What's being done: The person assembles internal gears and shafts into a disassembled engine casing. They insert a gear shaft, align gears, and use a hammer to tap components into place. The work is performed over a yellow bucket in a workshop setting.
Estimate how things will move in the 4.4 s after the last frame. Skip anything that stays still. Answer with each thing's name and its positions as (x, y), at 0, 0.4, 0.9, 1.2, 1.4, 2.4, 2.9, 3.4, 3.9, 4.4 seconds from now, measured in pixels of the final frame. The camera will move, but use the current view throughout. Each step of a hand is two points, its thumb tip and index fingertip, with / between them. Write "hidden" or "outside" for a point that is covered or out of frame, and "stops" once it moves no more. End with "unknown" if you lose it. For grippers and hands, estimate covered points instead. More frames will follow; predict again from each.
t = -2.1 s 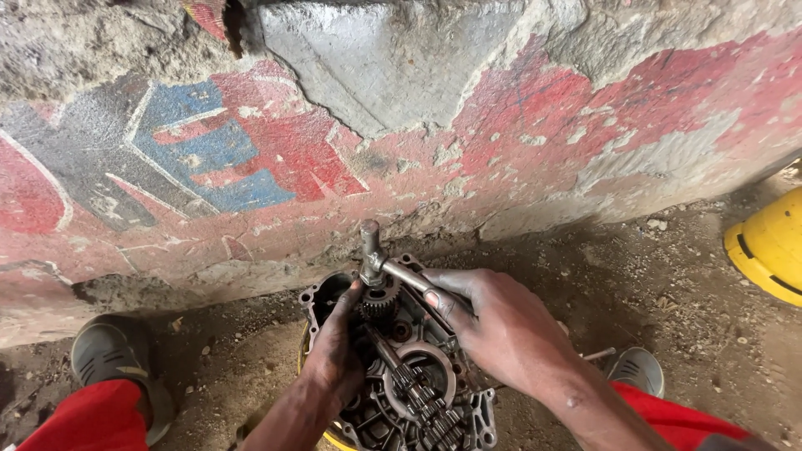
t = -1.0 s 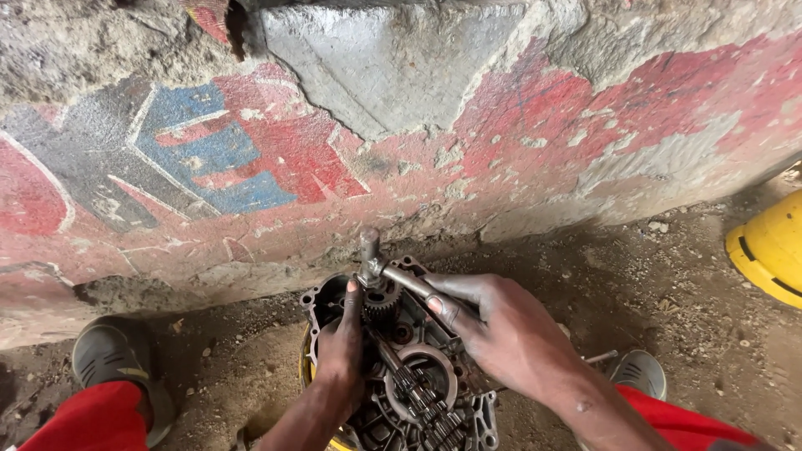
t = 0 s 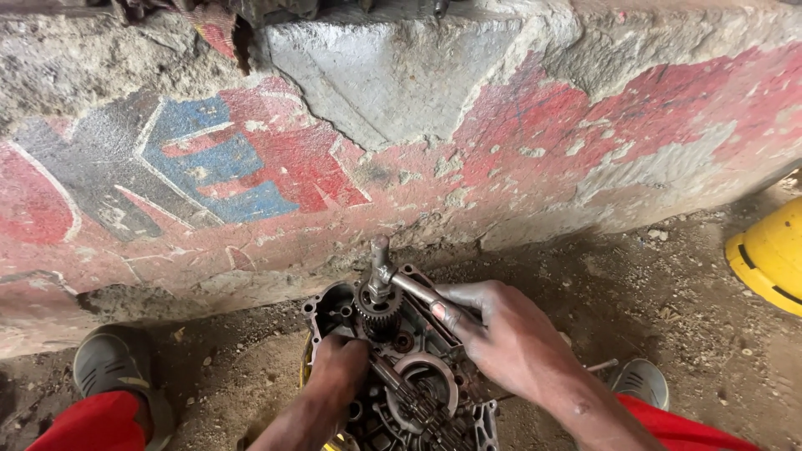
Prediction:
metal hammer: (415, 289) (417, 292) (413, 296) (422, 287) (441, 264) (450, 260) (486, 272) (461, 328) (418, 400) outside
long splined gear shaft: (412, 400) (425, 397) (423, 394) (424, 371) (428, 370) (445, 314) (407, 334) (360, 303) (375, 296) (406, 283)
left hand: (368, 346)/(380, 341) (385, 338)/(390, 346) (386, 333)/(392, 347) (368, 322)/(380, 331) (368, 318)/(379, 330) (410, 276)/(415, 275) (409, 311)/(417, 332) (358, 282)/(377, 300) (348, 278)/(377, 279) (400, 284)/(407, 268)
right hand: (442, 315)/(435, 293) (451, 326)/(442, 292) (447, 333)/(437, 304) (451, 322)/(445, 296) (445, 303)/(456, 316) (454, 288)/(459, 278) (477, 282)/(471, 292) (480, 349)/(487, 327) outside/(446, 419) (508, 289)/(506, 280)

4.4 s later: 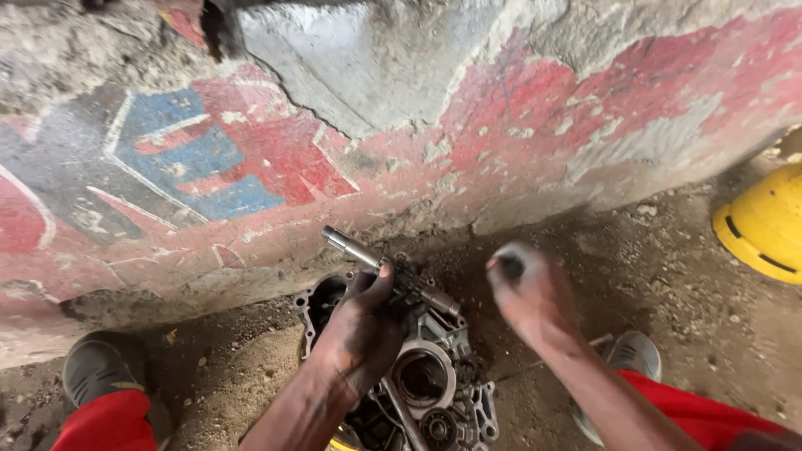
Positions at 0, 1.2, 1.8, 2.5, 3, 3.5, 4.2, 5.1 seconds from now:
long splined gear shaft: (396, 274) (493, 136) (387, 290) (383, 354) (395, 352) (393, 362) (394, 355) (396, 364)
small steel gear: hidden (480, 246) (472, 269) (484, 369) (473, 368) (444, 361) (435, 362) (429, 375)
left hand: (390, 276)/(397, 259) (525, 128)/(502, 120) (387, 285)/(389, 283) (365, 341)/(380, 330) (379, 343)/(394, 335) (374, 349)/(383, 345) (366, 345)/(391, 341) (370, 342)/(403, 344)
right hand: (498, 274)/(496, 265) (461, 253)/(484, 236) (477, 304)/(453, 246) (490, 384)/(468, 352) (484, 383)/(460, 330) (476, 365)/(468, 354) (463, 385)/(450, 340) (455, 404)/(457, 379)

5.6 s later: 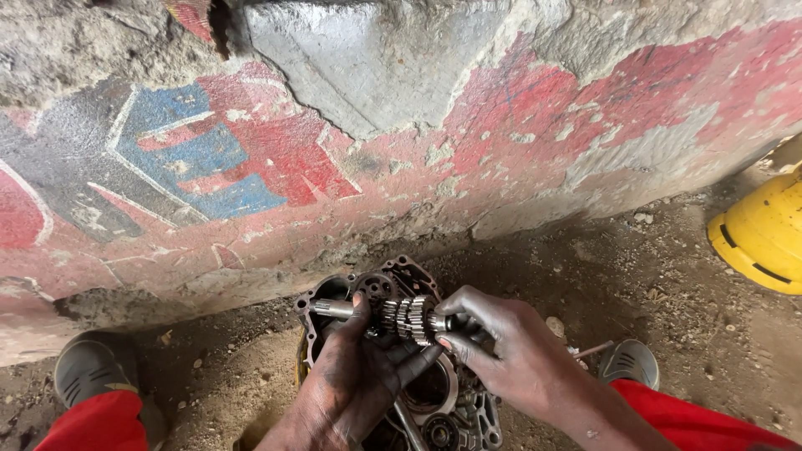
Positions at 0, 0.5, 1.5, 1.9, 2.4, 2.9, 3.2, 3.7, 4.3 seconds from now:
long splined gear shaft: (386, 316) (390, 318) (389, 311) (383, 306) (385, 311) (387, 315) (388, 304) (374, 297) (370, 311)
small steel gear: (420, 321) (421, 322) (416, 316) (411, 311) (413, 317) (417, 316) (418, 309) (414, 301) (413, 317)
small dark pinion gear: hidden hidden hidden hidden hidden hidden hidden (480, 329) (451, 328)
left hand: (364, 296)/(399, 306) (364, 301)/(393, 308) (362, 289)/(395, 299) (358, 286)/(390, 292) (363, 291)/(393, 297) (369, 296)/(402, 306) (371, 286)/(403, 290) (359, 277)/(384, 262) (358, 287)/(381, 278)
right hand: (441, 345)/(439, 324) (441, 345)/(442, 326) (430, 343)/(432, 317) (426, 335)/(427, 307) (428, 342)/(429, 309) (431, 339)/(429, 311) (430, 331)/(435, 305) (466, 354)/(465, 331) (444, 358)/(435, 316)

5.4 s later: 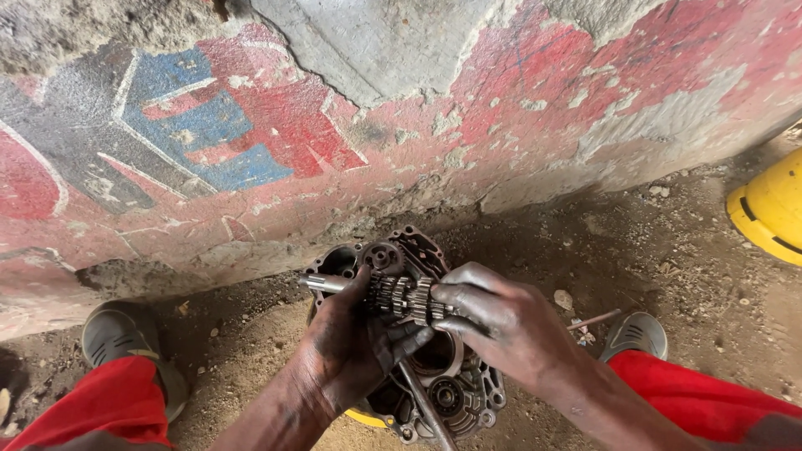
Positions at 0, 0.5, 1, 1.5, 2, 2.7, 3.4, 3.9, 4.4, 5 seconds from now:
long splined gear shaft: (383, 294) (371, 290) (384, 252) (488, 264) (479, 278) (474, 282) (460, 286) (428, 292) (403, 296) (430, 300)
left hand: (369, 271)/(405, 276) (357, 266)/(391, 261) (402, 254)/(408, 220) (367, 289)/(377, 289) (393, 313)/(377, 340) (381, 332)/(371, 361) (401, 353)/(378, 354) (399, 329)/(410, 327) (393, 330)/(399, 318) (381, 331)/(403, 315)
right hand: (442, 329)/(436, 292) (440, 321)/(433, 291) (440, 251)/(407, 269) (460, 254)/(451, 250) (450, 273)/(453, 276) (446, 276)/(446, 284) (425, 285)/(433, 285) (394, 292)/(437, 314) (395, 323)/(399, 301) (427, 316)/(425, 279)

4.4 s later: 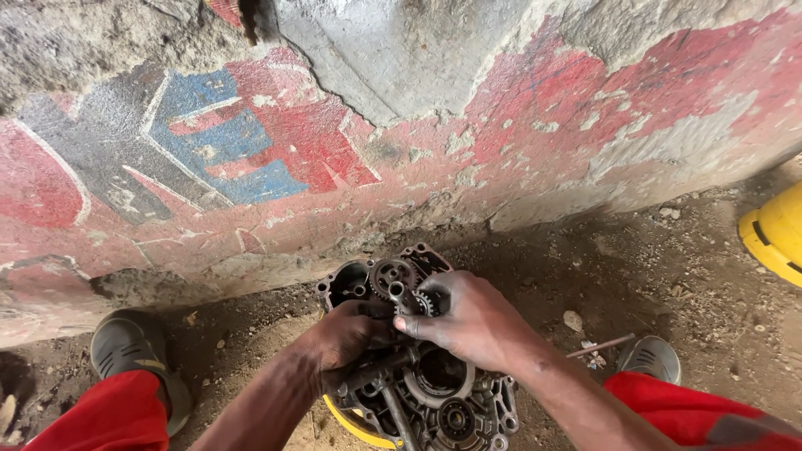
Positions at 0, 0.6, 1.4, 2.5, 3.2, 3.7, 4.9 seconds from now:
long splined gear shaft: (414, 304) (439, 309) (435, 309) (427, 301) (419, 300) (420, 300) (409, 304)
left hand: (403, 338)/(409, 326) (391, 339)/(412, 323) (395, 326)/(402, 327) (386, 328)/(384, 323) (384, 325)/(386, 320) (381, 328)/(384, 322) (379, 323)/(384, 327)
right hand: (406, 331)/(409, 309) (437, 325)/(434, 288) (433, 327)/(412, 299) (418, 309)/(416, 288) (438, 308)/(412, 268) (433, 308)/(403, 269) (435, 299)/(409, 271)

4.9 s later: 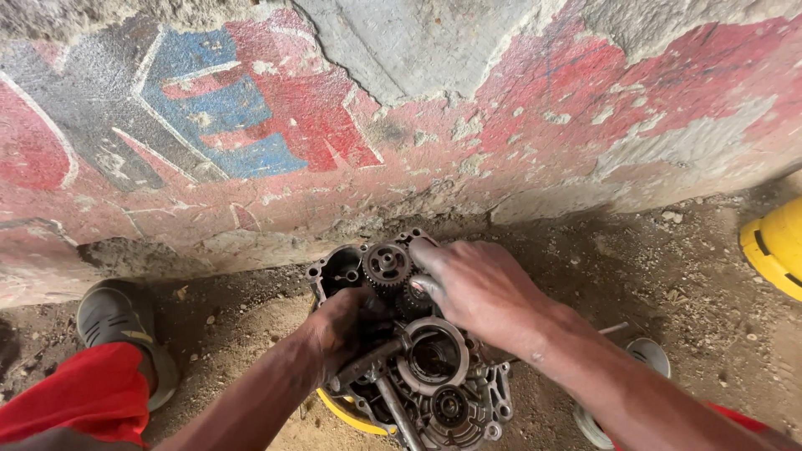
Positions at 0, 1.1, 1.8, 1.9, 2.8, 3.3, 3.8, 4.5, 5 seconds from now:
long splined gear shaft: (416, 293) (427, 285) (428, 284) (429, 282) (426, 281) (421, 291) (425, 291) (423, 286) (415, 284)
shaft with large perforated gear: (387, 266) (387, 266) (387, 266) (387, 266) (387, 266) (387, 268) (389, 272) (389, 257) (373, 252)
left hand: (384, 310)/(389, 315) (385, 323)/(382, 316) (382, 318)/(383, 314) (381, 323)/(383, 315) (376, 318)/(373, 314) (382, 304)/(373, 295) (377, 276)/(374, 260) (366, 260)/(373, 243) (354, 254)/(355, 239)
right hand: (443, 290)/(418, 259) (424, 292)/(435, 275) (426, 290)/(432, 274) (427, 289)/(426, 272) (424, 282)/(427, 263) (412, 317)/(413, 279) (416, 318)/(418, 282) (420, 306)/(424, 289) (414, 288)/(419, 281)

